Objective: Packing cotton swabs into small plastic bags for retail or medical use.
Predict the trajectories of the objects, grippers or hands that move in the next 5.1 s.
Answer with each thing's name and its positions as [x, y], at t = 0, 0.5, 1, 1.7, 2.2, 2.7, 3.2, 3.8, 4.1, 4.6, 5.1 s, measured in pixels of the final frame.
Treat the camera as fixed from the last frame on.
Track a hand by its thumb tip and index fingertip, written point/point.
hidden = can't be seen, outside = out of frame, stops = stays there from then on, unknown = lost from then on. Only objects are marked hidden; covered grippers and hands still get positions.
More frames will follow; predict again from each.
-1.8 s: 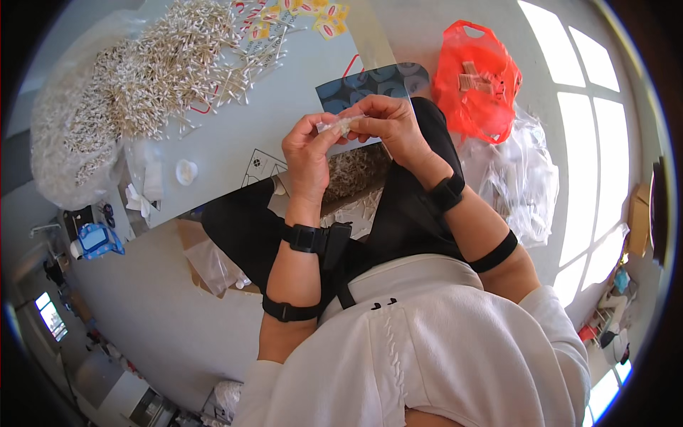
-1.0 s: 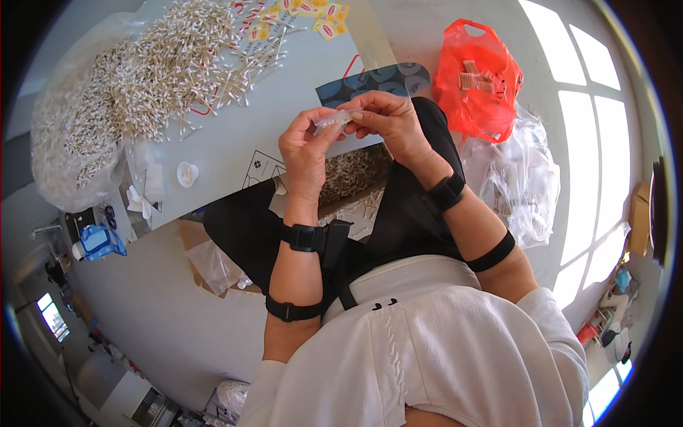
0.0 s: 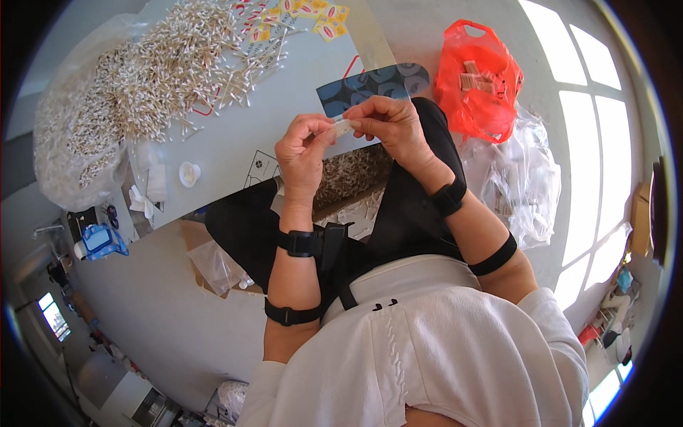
small clear bag of cotton swabs with yellow label: [340, 127] [338, 127] [338, 155] [347, 159] [352, 147] [348, 152] [345, 163] [349, 166] [345, 157] [350, 152] [351, 163]
left hand: [333, 129]/[331, 130] [328, 126]/[325, 128] [316, 136]/[310, 142] [305, 130]/[308, 147] [310, 152]/[301, 126] [359, 166]/[341, 146] [365, 169]/[352, 153] [378, 171]/[363, 150] [361, 168]/[347, 137] [334, 155]/[348, 129] [374, 184]/[364, 145]
right hand: [353, 121]/[352, 119] [352, 121]/[353, 121] [352, 124]/[352, 127] [369, 128]/[349, 113] [363, 156]/[342, 135] [357, 157]/[341, 138] [354, 169]/[336, 151] [347, 170]/[339, 151] [353, 162]/[345, 141] [354, 158]/[345, 134] [361, 159]/[343, 137]

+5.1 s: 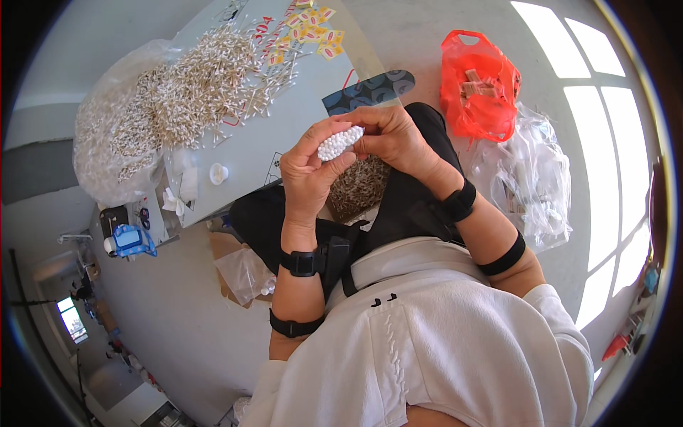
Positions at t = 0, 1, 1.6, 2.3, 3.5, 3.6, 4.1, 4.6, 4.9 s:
left hand: [357, 156]/[347, 126] [343, 154]/[345, 131] [336, 154]/[339, 131] [334, 152]/[342, 133] [335, 153]/[348, 132] [335, 152]/[347, 132] [349, 161]/[348, 135] stops
right hand: [350, 142]/[335, 125] [348, 122]/[344, 128] [348, 121]/[343, 131] [353, 120]/[346, 129] [357, 123]/[357, 129] [358, 122]/[357, 128] [356, 127]/[354, 131] [349, 128]/[346, 134] [346, 127]/[344, 133]

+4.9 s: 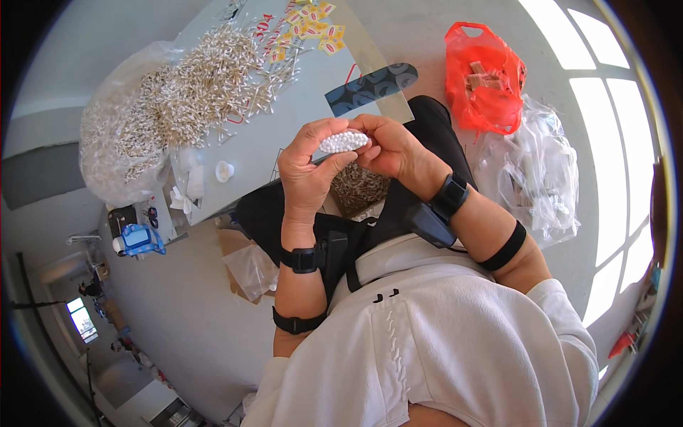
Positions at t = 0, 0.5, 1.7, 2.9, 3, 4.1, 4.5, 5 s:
small clear bag of cotton swabs with yellow label: [344, 142] [342, 145] [302, 135] [338, 134] [339, 133] [344, 122] stops
left hand: [355, 152]/[342, 129] [357, 150]/[346, 131] [324, 128]/[303, 110] [357, 129]/[335, 106] [358, 131]/[337, 107] [343, 133]/[331, 115] [339, 135]/[329, 120] [338, 135]/[329, 127]
right hand: [349, 121]/[347, 128] [344, 124]/[341, 129] [306, 103]/[302, 119] [347, 122]/[330, 104] [349, 120]/[332, 104] [363, 119]/[355, 104] [354, 124]/[349, 107] [348, 131]/[341, 110]

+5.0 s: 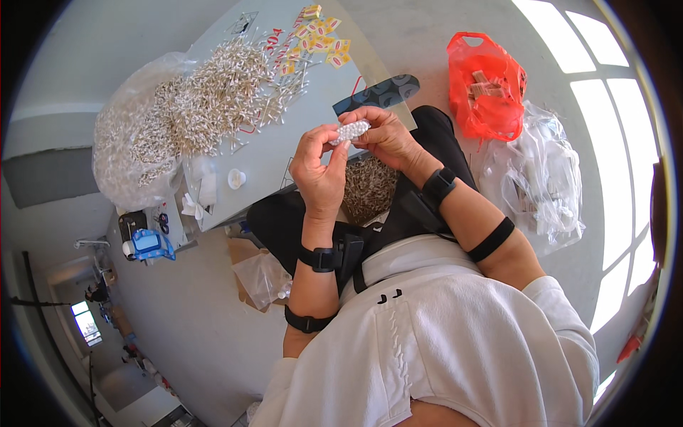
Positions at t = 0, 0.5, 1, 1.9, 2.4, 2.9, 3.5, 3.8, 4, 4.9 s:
small clear bag of cotton swabs with yellow label: [351, 131] [349, 129] [347, 130] [348, 139] [343, 144] [338, 146] [341, 127] [340, 121] [346, 116] [331, 123]
left hand: [345, 143]/[336, 135] [342, 140]/[336, 134] [343, 140]/[333, 129] [349, 143]/[338, 129] [356, 144]/[342, 129] [359, 148]/[335, 126] [356, 136]/[343, 114] [347, 133]/[323, 107] [339, 132]/[318, 113] [336, 136]/[314, 115]
right hand: [354, 140]/[347, 120] [352, 138]/[346, 118] [352, 135]/[345, 117] [350, 143]/[340, 122] [345, 149]/[333, 125] [343, 151]/[330, 126] [348, 135]/[339, 111] [348, 128]/[340, 105] [353, 126]/[345, 104] [342, 138]/[333, 124]

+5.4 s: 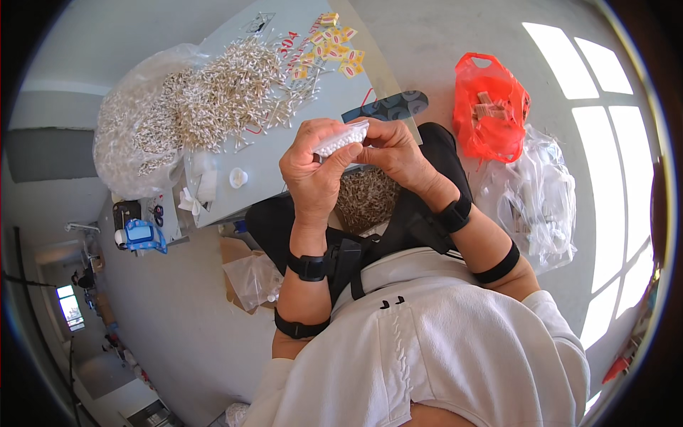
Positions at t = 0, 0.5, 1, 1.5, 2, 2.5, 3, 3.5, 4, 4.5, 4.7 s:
small clear bag of cotton swabs with yellow label: [340, 140] [343, 145] [355, 140] [362, 148] [360, 148] [364, 146] [364, 142] [334, 131] [327, 137] [332, 137] [339, 141]
left hand: [360, 145]/[345, 130] [331, 135]/[326, 139] [348, 135]/[347, 141] [355, 144]/[355, 142] [361, 144]/[360, 141] [361, 144]/[361, 140] [359, 148]/[357, 142] [319, 132]/[316, 132] [338, 144]/[323, 122] [344, 146]/[332, 127] [308, 150]/[290, 107]
right hand: [348, 154]/[344, 144] [345, 160]/[340, 143] [355, 152]/[347, 139] [369, 140]/[361, 139] [367, 144]/[365, 142] [375, 136]/[367, 138] [376, 132]/[369, 132] [346, 133]/[336, 120] [342, 144]/[327, 130] [345, 145]/[330, 131] [354, 147]/[336, 128]

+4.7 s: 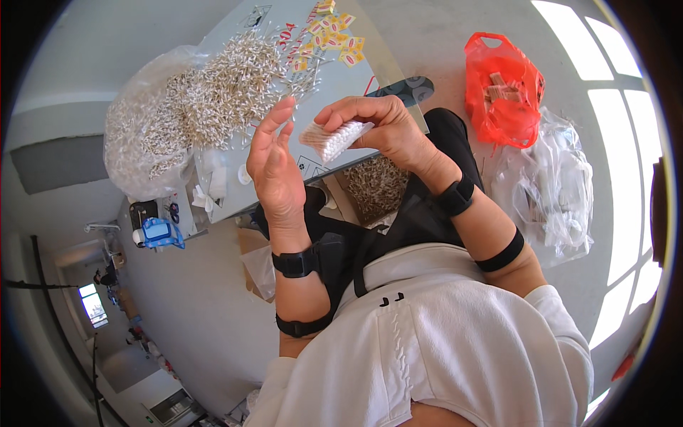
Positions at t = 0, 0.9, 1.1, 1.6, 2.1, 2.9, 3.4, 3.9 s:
small clear bag of cotton swabs with yellow label: [334, 139] [332, 123] [321, 123] [325, 132] [319, 137] [320, 143] [323, 147] [357, 142]
left hand: [297, 154]/[279, 109] [330, 138]/[318, 116] [331, 139]/[323, 122] [335, 144]/[329, 122] [326, 142]/[314, 117] [311, 148]/[308, 120] [325, 154]/[320, 131] [347, 138]/[349, 144]
right hand: [351, 143]/[329, 126] [356, 123]/[342, 93] [352, 121]/[340, 97] [346, 117]/[341, 116] [350, 128]/[351, 130] [336, 120]/[340, 122] [330, 122]/[340, 126] [354, 135]/[350, 123]

